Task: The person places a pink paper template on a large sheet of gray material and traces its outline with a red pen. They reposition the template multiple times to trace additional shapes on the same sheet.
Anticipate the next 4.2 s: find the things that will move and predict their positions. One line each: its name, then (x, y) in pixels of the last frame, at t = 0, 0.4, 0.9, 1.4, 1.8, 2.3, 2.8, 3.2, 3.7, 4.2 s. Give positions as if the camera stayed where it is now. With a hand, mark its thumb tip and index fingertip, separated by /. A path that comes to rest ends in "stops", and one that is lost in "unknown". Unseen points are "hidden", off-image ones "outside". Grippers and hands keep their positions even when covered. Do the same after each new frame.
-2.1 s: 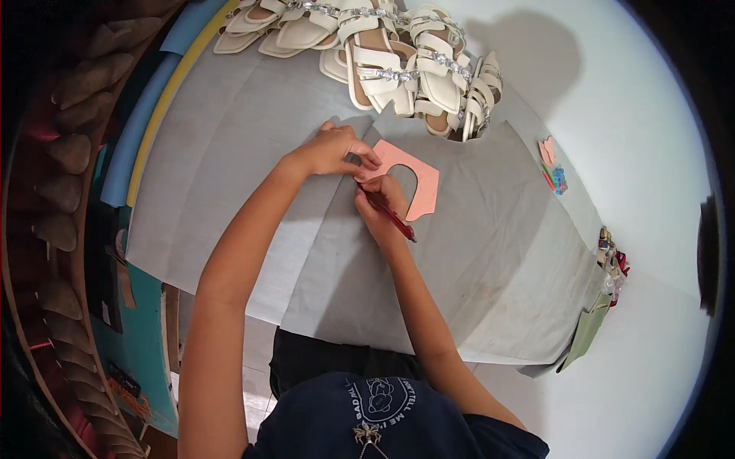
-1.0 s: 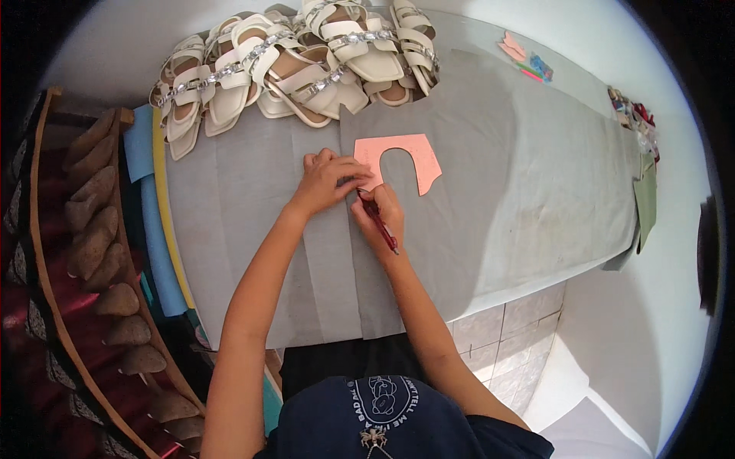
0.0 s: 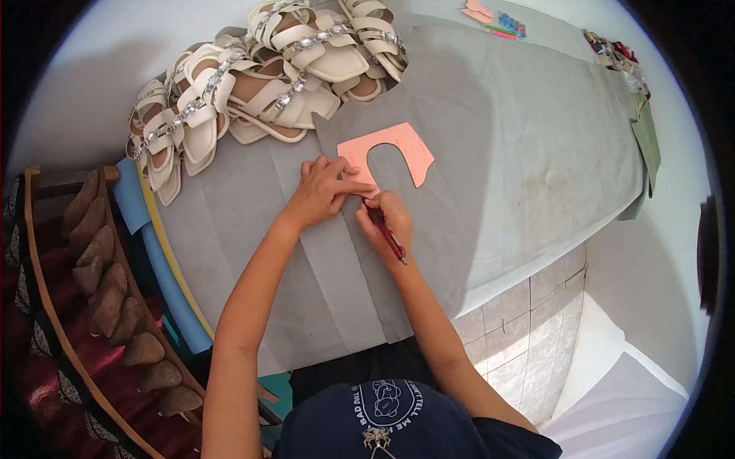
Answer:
red pen: (385, 232) (376, 235) (377, 238) (382, 239) (377, 239) (390, 241) (400, 240) stops
right hand: (363, 209)/(374, 206) (357, 208)/(367, 206) (362, 206)/(372, 207) (363, 209)/(373, 208) (363, 207)/(372, 207) (374, 210)/(384, 212) (380, 209)/(390, 213) (376, 211)/(387, 214) (377, 210)/(388, 212) (383, 207)/(393, 211)

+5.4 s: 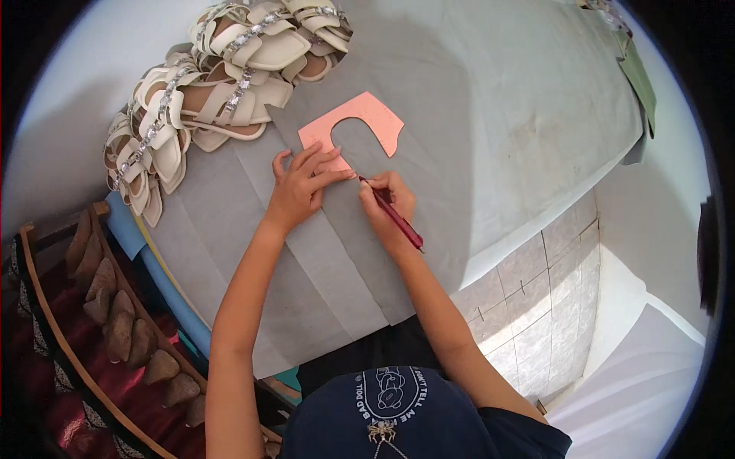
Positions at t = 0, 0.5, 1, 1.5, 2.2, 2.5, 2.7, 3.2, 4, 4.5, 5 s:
pink paper template: (340, 112) (344, 110) (344, 119) (335, 144) (411, 185) (407, 165) (396, 162) stops
red pen: (394, 216) (430, 175) (388, 143) (402, 126) (469, 152) (446, 132) (430, 127) (424, 129) (429, 126) stops
left hand: (320, 180)/(349, 175) (335, 163)/(343, 139) (341, 140)/(324, 119) (350, 162)/(344, 157) (393, 183)/(385, 181) (369, 166)/(347, 161) (363, 164)/(340, 153) (359, 164)/(330, 156) (363, 163)/(332, 155) (364, 164)/(352, 151) (368, 164)/(354, 153)
right hand: (361, 184)/(371, 187) (397, 142)/(403, 140) (372, 138)/(380, 116) (382, 118)/(378, 100) (438, 145)/(445, 129) (418, 132)/(428, 114) (411, 125)/(423, 104) (409, 126)/(420, 107) (414, 121)/(421, 106) stops

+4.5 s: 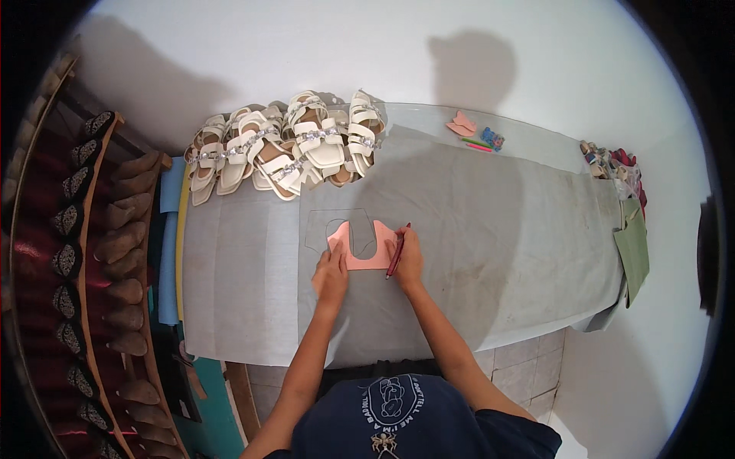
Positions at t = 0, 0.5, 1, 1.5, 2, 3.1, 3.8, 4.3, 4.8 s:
red pen: (397, 251) (397, 253) (399, 257) (400, 258) (398, 257) (395, 252) (413, 240) (358, 208) (345, 205)
left hand: (343, 255)/(340, 243) (345, 256)/(341, 244) (350, 261)/(341, 249) (351, 262)/(342, 248) (369, 269)/(342, 249) (373, 263)/(363, 235) (388, 257)/(385, 231) (389, 258)/(382, 238) (390, 259)/(383, 240)
right hand: (389, 240)/(400, 233) (389, 242)/(400, 235) (390, 246)/(401, 238) (391, 246)/(401, 237) (390, 244)/(400, 237) (386, 240)/(396, 232) (395, 226)/(393, 216) (333, 221)/(339, 224) (327, 226)/(343, 226)

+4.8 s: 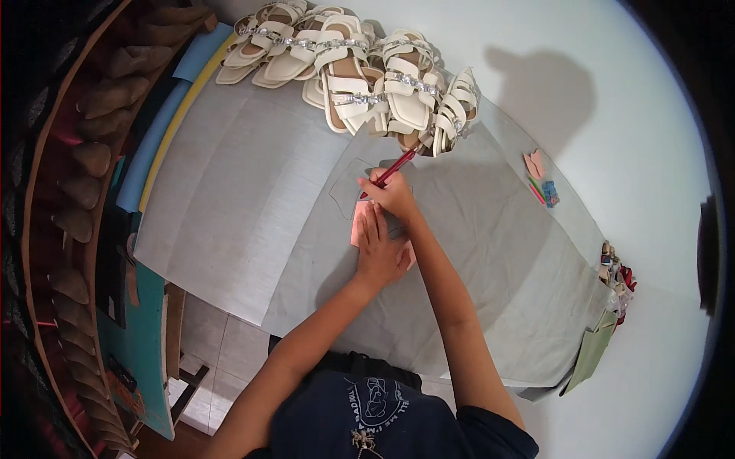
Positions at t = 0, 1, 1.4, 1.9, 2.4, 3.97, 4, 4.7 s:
right hand: (361, 182)/(377, 191) (359, 185)/(373, 192) (355, 190)/(374, 192) (367, 187)/(383, 188) (374, 181)/(389, 184) (386, 183)/(398, 188) stops

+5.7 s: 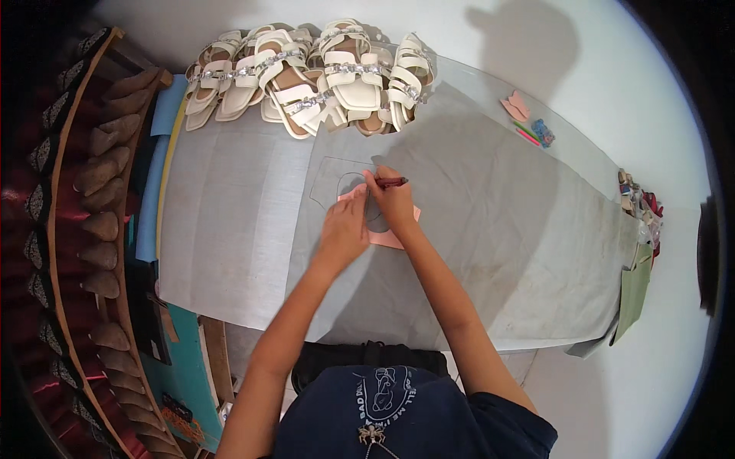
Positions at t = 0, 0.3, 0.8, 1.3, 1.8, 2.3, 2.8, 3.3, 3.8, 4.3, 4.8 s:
red pen: (389, 181) (391, 194) (396, 209) (397, 226) (406, 219) (405, 217) (404, 215) (411, 209) (406, 199) stops
left hand: (365, 222)/(364, 191) (350, 224)/(359, 194) (355, 225)/(362, 196) (356, 225)/(364, 194) (359, 231)/(364, 195) (365, 237)/(365, 194) (377, 237)/(367, 189) (380, 242)/(368, 190) (379, 245)/(378, 206) (381, 244)/(373, 213) (381, 242)/(371, 218)
right hand: (366, 173)/(382, 184) (371, 177)/(382, 189) (373, 188)/(379, 202) (372, 206)/(380, 221) (374, 213)/(386, 226) (376, 218)/(391, 227) (375, 221)/(393, 227) (385, 221)/(400, 223) (386, 218)/(402, 218) stops

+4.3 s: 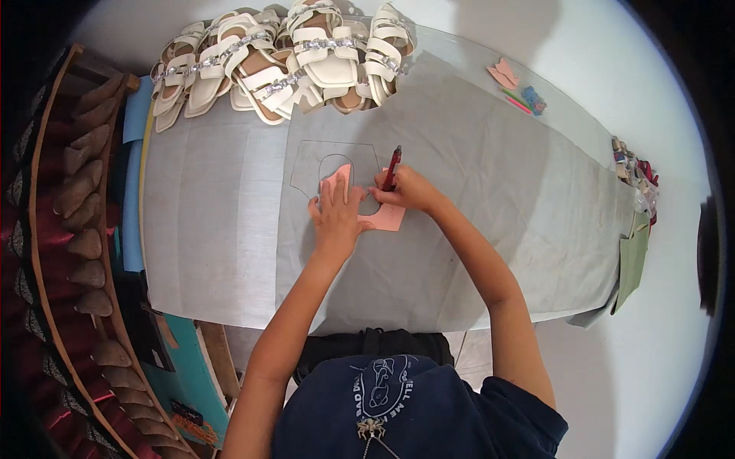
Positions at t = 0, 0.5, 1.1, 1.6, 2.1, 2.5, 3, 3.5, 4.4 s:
red pen: (390, 172) (394, 171) (391, 173) (387, 168) (386, 156) (386, 152) (379, 164) (380, 162) (378, 143)
left hand: (370, 226)/(358, 193) (369, 223)/(356, 200) (368, 224)/(359, 207) (366, 225)/(375, 210) (366, 227)/(377, 207) (367, 226)/(381, 205) (366, 225)/(379, 207) (369, 221)/(386, 206) (364, 220)/(385, 191)
right hand: (371, 194)/(391, 191) (368, 195)/(389, 195) (369, 199)/(387, 196) (370, 194)/(389, 192) (370, 184)/(390, 183) (371, 180)/(389, 177) (367, 191)/(386, 188) (366, 193)/(385, 191) (368, 172)/(385, 169)

